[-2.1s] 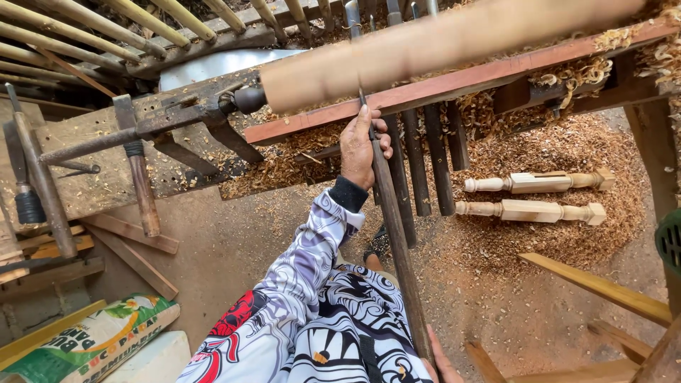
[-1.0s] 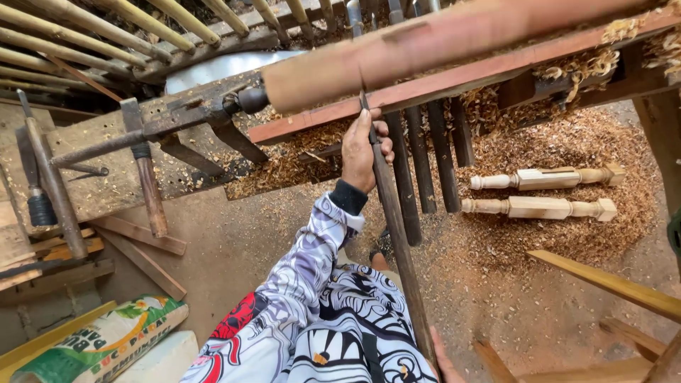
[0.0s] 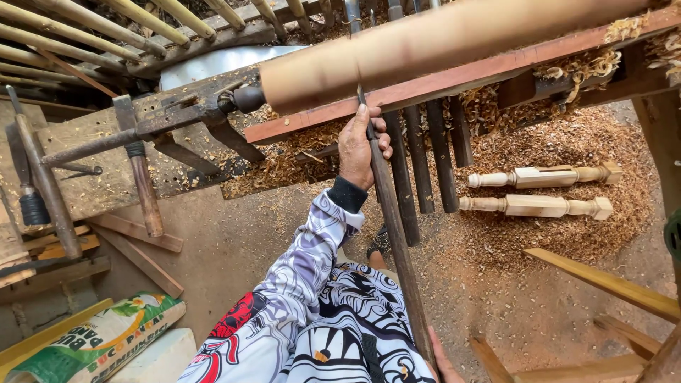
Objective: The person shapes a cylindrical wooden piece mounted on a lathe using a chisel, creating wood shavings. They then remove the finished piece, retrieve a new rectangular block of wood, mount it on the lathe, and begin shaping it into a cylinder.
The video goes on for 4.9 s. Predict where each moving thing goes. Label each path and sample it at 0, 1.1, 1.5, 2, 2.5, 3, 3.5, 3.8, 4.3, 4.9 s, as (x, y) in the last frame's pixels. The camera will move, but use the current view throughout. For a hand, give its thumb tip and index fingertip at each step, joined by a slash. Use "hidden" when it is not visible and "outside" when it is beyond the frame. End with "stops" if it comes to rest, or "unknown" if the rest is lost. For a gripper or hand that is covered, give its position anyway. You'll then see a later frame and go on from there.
left hand: (360, 108)/(378, 112) (376, 108)/(386, 116) (380, 107)/(388, 120) (379, 104)/(388, 120) (377, 103)/(386, 118) (375, 101)/(383, 115) (374, 101)/(383, 112) (374, 101)/(384, 111) (364, 106)/(382, 110) (363, 102)/(383, 111)

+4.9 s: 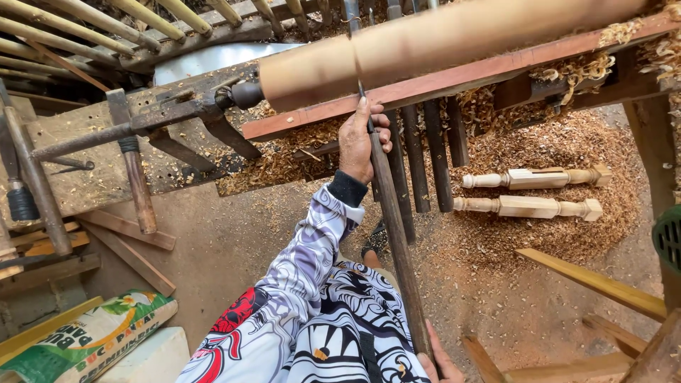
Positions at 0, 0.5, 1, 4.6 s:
left hand: (361, 100)/(381, 109) (375, 99)/(388, 114) (371, 100)/(383, 109) (353, 108)/(373, 115)

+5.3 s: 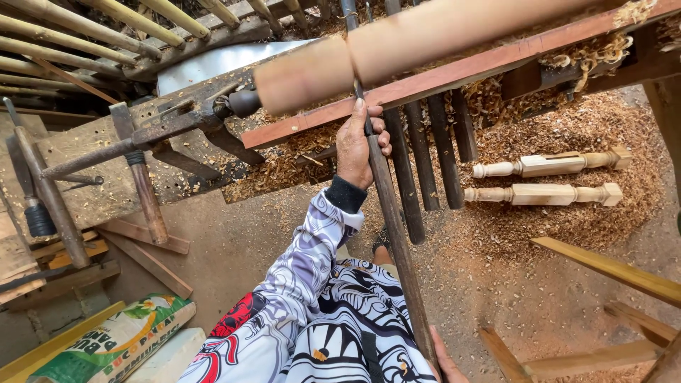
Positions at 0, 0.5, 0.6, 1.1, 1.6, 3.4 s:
long chisel with dark wooden handle: (395, 224) (399, 226) (399, 226) (399, 225) (402, 226) (410, 230)
left hand: (356, 103)/(378, 112) (374, 104)/(386, 112) (376, 103)/(388, 116) (375, 101)/(387, 111) (368, 105)/(385, 110) (389, 112)/(394, 123)

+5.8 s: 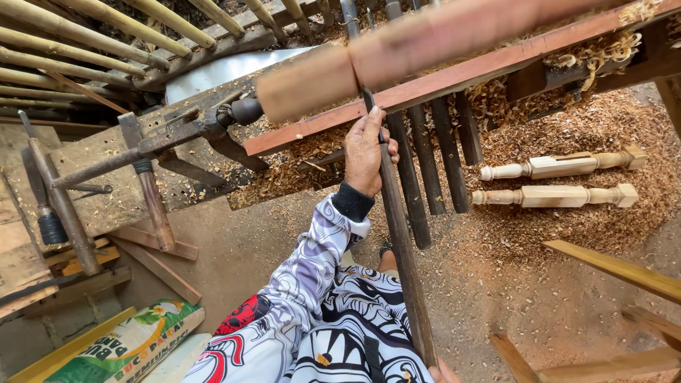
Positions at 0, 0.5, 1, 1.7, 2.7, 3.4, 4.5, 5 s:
long chisel with dark wooden handle: (399, 229) (399, 229) (397, 229) (397, 227) (397, 225) (396, 268) (400, 228) (394, 223)
left hand: (376, 110)/(384, 120) (375, 108)/(385, 117) (372, 109)/(384, 117) (371, 106)/(386, 116) (371, 105)/(386, 117) (324, 179)/(341, 174) (375, 109)/(384, 118) (376, 102)/(384, 111)

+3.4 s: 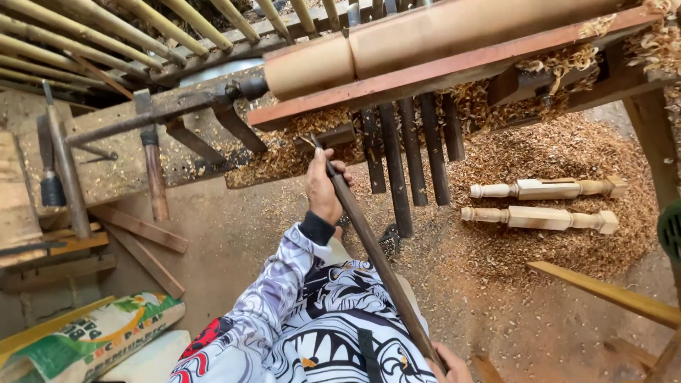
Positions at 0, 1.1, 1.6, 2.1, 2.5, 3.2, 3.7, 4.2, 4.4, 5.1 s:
long chisel with dark wooden handle: (377, 253) (383, 213) (375, 196) (380, 210) (380, 206) stops
left hand: (316, 153)/(332, 153) (366, 92)/(374, 102) (367, 86)/(374, 96) (366, 85)/(374, 95) (366, 83)/(377, 91) (364, 82)/(375, 92) (362, 82)/(374, 93) stops
right hand: (427, 360)/(426, 345) (398, 358)/(395, 348) unknown

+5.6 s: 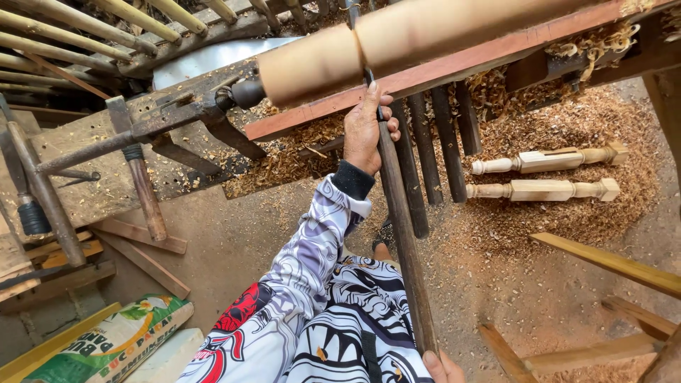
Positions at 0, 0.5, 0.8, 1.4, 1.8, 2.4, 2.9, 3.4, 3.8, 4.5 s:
long chisel with dark wooden handle: (400, 211) (375, 240) (360, 241) (350, 236) stops
left hand: (372, 85)/(389, 101) (335, 122)/(351, 126) (298, 138)/(316, 142) (301, 122)/(317, 122) (297, 120)/(317, 116) (295, 119)/(316, 120) (295, 120)/(316, 122) (295, 120)/(317, 123) (299, 120)/(317, 126) (301, 115)/(317, 123)

